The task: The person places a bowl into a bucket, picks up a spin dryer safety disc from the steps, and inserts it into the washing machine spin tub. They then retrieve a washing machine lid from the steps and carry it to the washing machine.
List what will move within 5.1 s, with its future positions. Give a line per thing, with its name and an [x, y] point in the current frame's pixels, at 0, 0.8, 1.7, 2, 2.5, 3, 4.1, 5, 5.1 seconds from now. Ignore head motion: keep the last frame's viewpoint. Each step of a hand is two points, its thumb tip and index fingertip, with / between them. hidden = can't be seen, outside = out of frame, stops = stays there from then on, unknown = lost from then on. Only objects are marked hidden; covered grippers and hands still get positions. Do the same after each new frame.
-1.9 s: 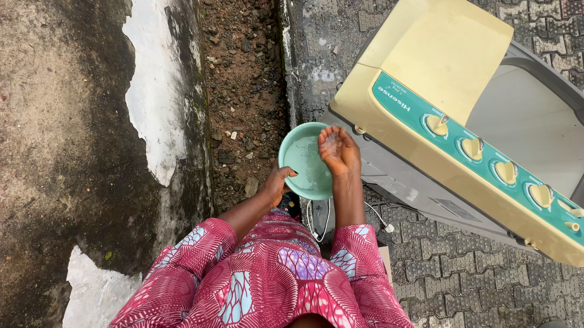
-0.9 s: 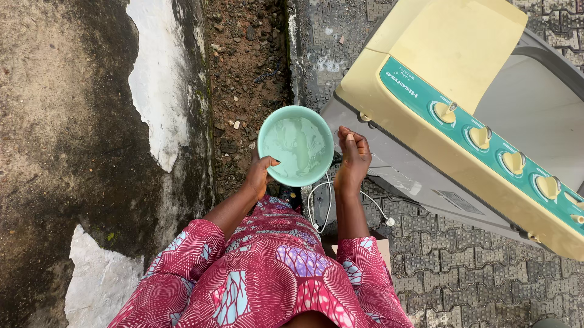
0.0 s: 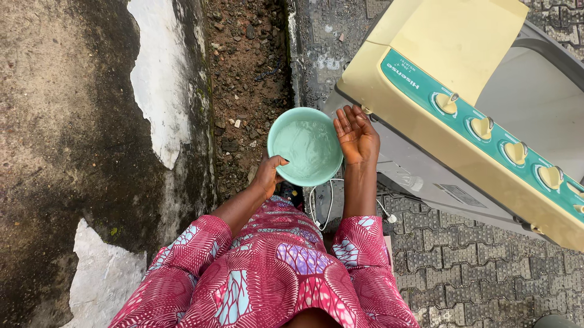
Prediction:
mint green plastic bowl: [306, 147] [306, 148] [304, 141] [305, 139] [314, 131] [312, 130] [314, 99] [323, 40] [319, 45]
left hand: [285, 161]/[277, 147] [284, 162]/[279, 149] [281, 158]/[275, 144] [280, 156]/[272, 138] [264, 132]/[274, 129] [283, 140]/[279, 126] [314, 98]/[333, 109] [345, 56]/[360, 64] [340, 62]/[356, 69]
right hand: [359, 120]/[355, 107] [355, 131]/[352, 128] [327, 144]/[331, 135] [331, 149]/[331, 137] [341, 146]/[342, 132] [341, 140]/[341, 131] [340, 128]/[350, 115] [358, 73]/[370, 59] [352, 80]/[363, 67]

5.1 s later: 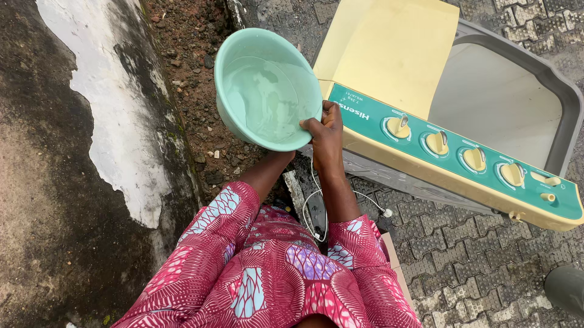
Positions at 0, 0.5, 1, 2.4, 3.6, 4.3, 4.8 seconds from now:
mint green plastic bowl: [268, 89] [259, 124] [291, 166] [317, 194] [170, 60] outside outside
left hand: [294, 97]/[312, 97] [266, 115]/[282, 112] [251, 154]/[264, 152] [283, 188]/[289, 174] [133, 70]/[149, 69] outside outside
right hand: [306, 122]/[315, 105] [294, 150]/[303, 130] [314, 197]/[328, 182] [350, 200]/[355, 206] [201, 42]/[206, 43] outside outside

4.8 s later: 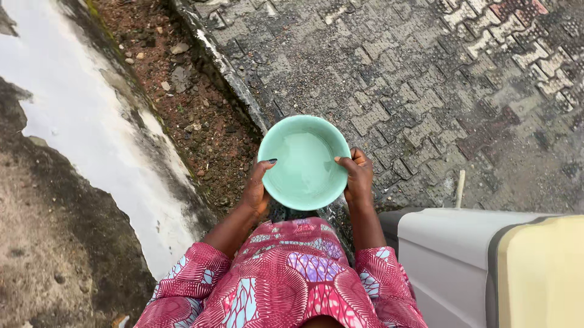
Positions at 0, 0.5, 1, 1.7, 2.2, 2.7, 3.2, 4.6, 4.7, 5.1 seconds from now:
mint green plastic bowl: [304, 162] [354, 134] [482, 90] [559, 111] [540, 241] [545, 274] [570, 232] outside outside outside
left hand: [270, 161]/[274, 148] [332, 116]/[333, 107] [478, 58]/[478, 52] outside outside outside outside/[580, 199] outside outside outside
right hand: [338, 160]/[346, 163] [397, 138]/[394, 143] [543, 112]/[521, 109] outside/[569, 155] [506, 298]/[512, 291] outside outside/[574, 289] outside outside outside

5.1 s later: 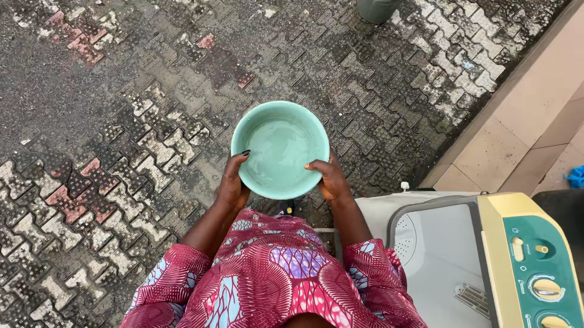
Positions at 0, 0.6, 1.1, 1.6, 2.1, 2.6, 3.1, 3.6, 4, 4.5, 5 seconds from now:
mint green plastic bowl: [280, 150] [352, 58] outside outside outside outside outside outside outside hidden hidden
left hand: [243, 156]/[247, 147] [337, 10]/[336, 11] outside outside outside outside outside outside outside outside outside
right hand: [308, 168]/[311, 145] [377, 55]/[383, 47] outside outside outside outside outside outside outside outside outside

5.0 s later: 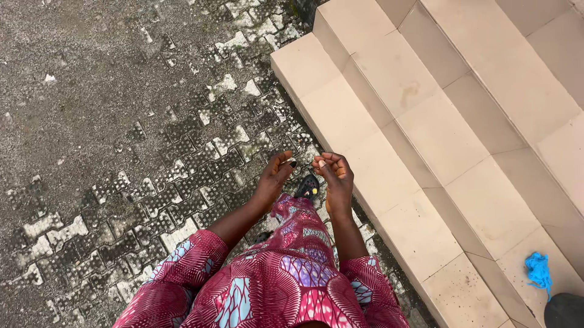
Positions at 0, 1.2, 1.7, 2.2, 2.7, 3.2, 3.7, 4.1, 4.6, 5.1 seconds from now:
left hand: [290, 165]/[288, 153] outside outside outside outside outside outside outside outside outside
right hand: [322, 163]/[324, 155] outside outside outside outside outside outside outside outside [454, 4]/[456, 7]

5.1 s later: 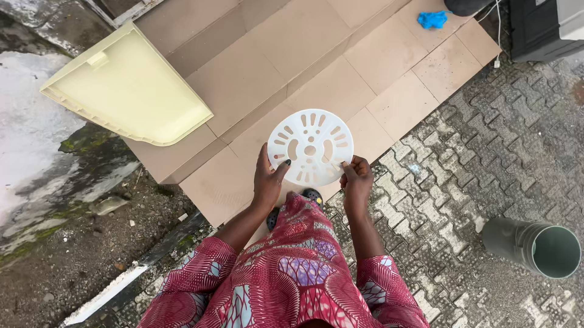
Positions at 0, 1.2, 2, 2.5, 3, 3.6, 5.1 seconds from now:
white perforated spin dryer disc: [310, 148] [498, 239] outside outside outside outside outside
left hand: [288, 163]/[273, 141] [475, 230]/[474, 205] outside outside outside outside outside
right hand: [345, 161]/[346, 158] [504, 269]/[507, 268] outside outside outside outside outside

